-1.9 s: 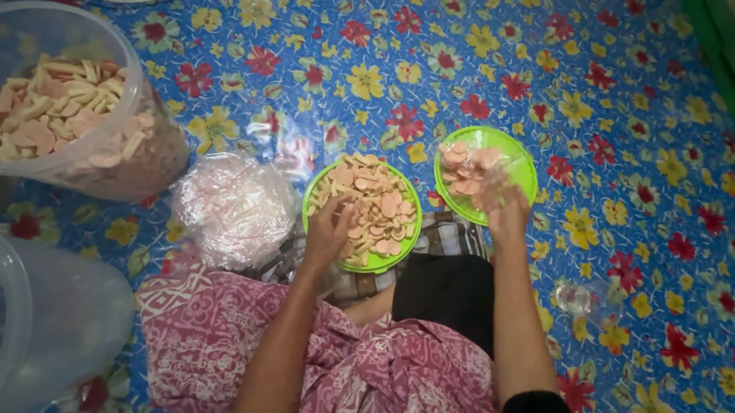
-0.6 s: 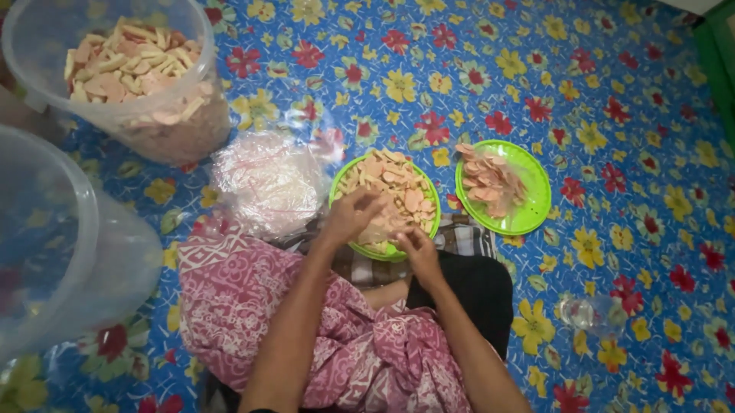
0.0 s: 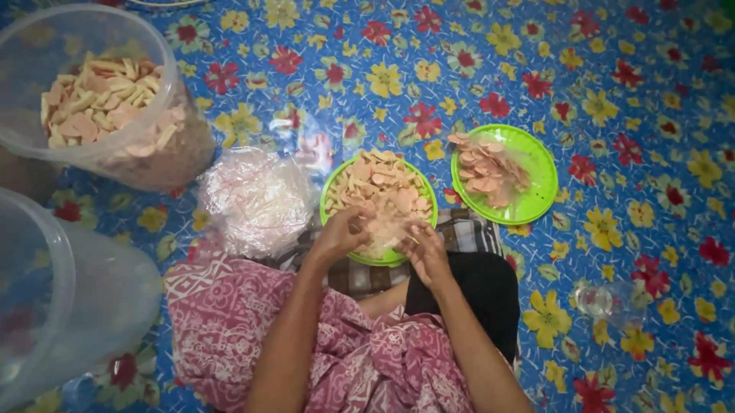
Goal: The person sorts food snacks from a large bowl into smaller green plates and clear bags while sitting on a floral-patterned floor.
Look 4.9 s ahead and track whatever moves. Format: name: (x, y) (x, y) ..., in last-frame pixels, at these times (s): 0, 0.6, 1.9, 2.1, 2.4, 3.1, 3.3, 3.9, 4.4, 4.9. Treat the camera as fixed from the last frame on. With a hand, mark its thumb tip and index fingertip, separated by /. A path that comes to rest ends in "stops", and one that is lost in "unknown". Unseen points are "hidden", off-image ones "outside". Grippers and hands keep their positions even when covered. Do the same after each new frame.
empty clear plastic bag: hidden (380, 220) (285, 190) (280, 188) hidden hidden hidden hidden hidden hidden
left hand: (373, 240)/(375, 217) (386, 239)/(369, 193) (307, 213)/(290, 184) (325, 205)/(312, 181) (381, 234)/(379, 226) (370, 220)/(371, 209) (382, 237)/(376, 236) (375, 238)/(372, 240) (383, 243)/(372, 242) (378, 230)/(382, 222)
right hand: (415, 228)/(415, 224) (420, 227)/(422, 227) (408, 231)/(405, 234) (404, 233)/(403, 234) (385, 245)/(382, 243) (387, 238)/(389, 233) (384, 240)/(385, 234) (393, 242)/(395, 240) (397, 247)/(387, 246) (393, 245)/(391, 239)

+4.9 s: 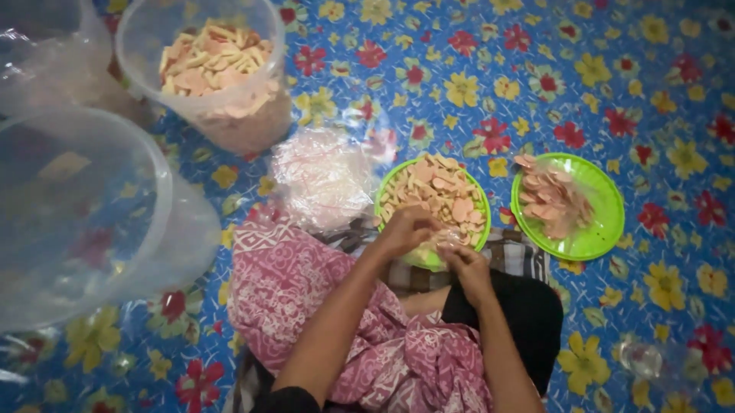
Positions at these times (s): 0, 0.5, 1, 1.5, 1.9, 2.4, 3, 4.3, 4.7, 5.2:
small clear plastic bag: (436, 243) (441, 242) (422, 228) (428, 245) (435, 251) (436, 253) (422, 225) (434, 246) (437, 253) (438, 247)
left hand: (431, 238)/(438, 230) (438, 251)/(442, 235) (425, 221)/(424, 211) (426, 240)/(428, 229) (424, 251)/(428, 239) (434, 257)/(436, 244) (421, 216)/(421, 206) (428, 249)/(432, 236) (433, 257)/(438, 243) (439, 248)/(441, 235)
right hand: (442, 256)/(441, 250) (442, 253)/(438, 241) (463, 248)/(464, 238) (446, 251)/(446, 246) (450, 252)/(454, 245) (443, 255)/(450, 242) (457, 252)/(456, 242) (447, 251)/(452, 242) (442, 255)/(447, 246) (445, 248)/(446, 238)

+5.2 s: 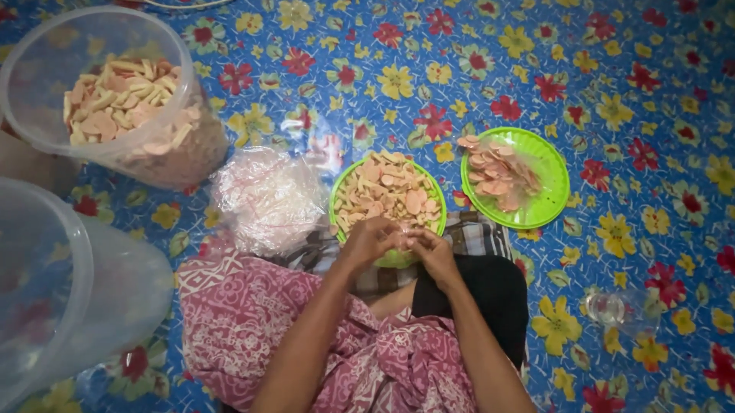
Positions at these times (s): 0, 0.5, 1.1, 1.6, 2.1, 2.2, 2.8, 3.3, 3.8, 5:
small clear plastic bag: (400, 244) (387, 234) (387, 234) (388, 237) (398, 241) (399, 241) (400, 241) (399, 234) stops
round pink cracker: hidden (418, 202) (412, 209) (410, 226) (406, 236) (405, 236) (400, 239) hidden hidden hidden
left hand: (399, 245)/(400, 232) (388, 229)/(387, 213) (384, 230)/(385, 215) (382, 234)/(384, 219) (389, 237)/(388, 222) (388, 241)/(387, 225) (392, 244)/(398, 224) (394, 237)/(397, 211) (388, 244)/(392, 226) (390, 227)/(390, 226)
right hand: (407, 243)/(407, 233) (421, 214)/(429, 199) (414, 221)/(422, 196) (417, 230)/(421, 219) (418, 239)/(424, 228) (416, 240)/(422, 227) (408, 235)/(409, 228) (408, 232)/(411, 231) (411, 234)/(412, 234) (391, 248)/(395, 236)

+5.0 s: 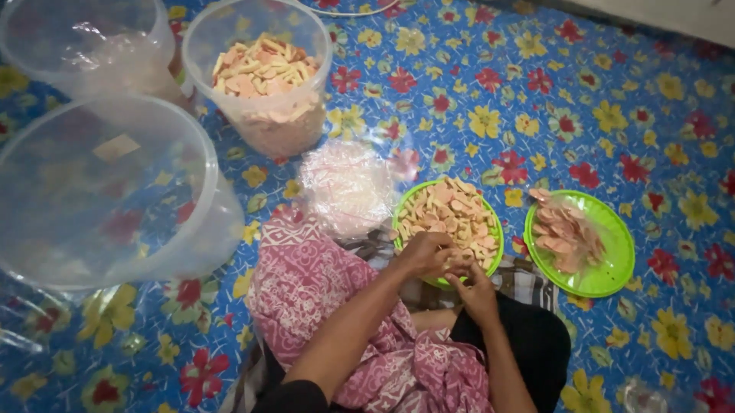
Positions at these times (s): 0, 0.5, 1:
left hand: (452, 254)/(452, 254) (456, 250)/(456, 248) (447, 236)/(450, 242)
right hand: (444, 275)/(452, 265) (458, 268)/(459, 262) (466, 275)/(462, 270)

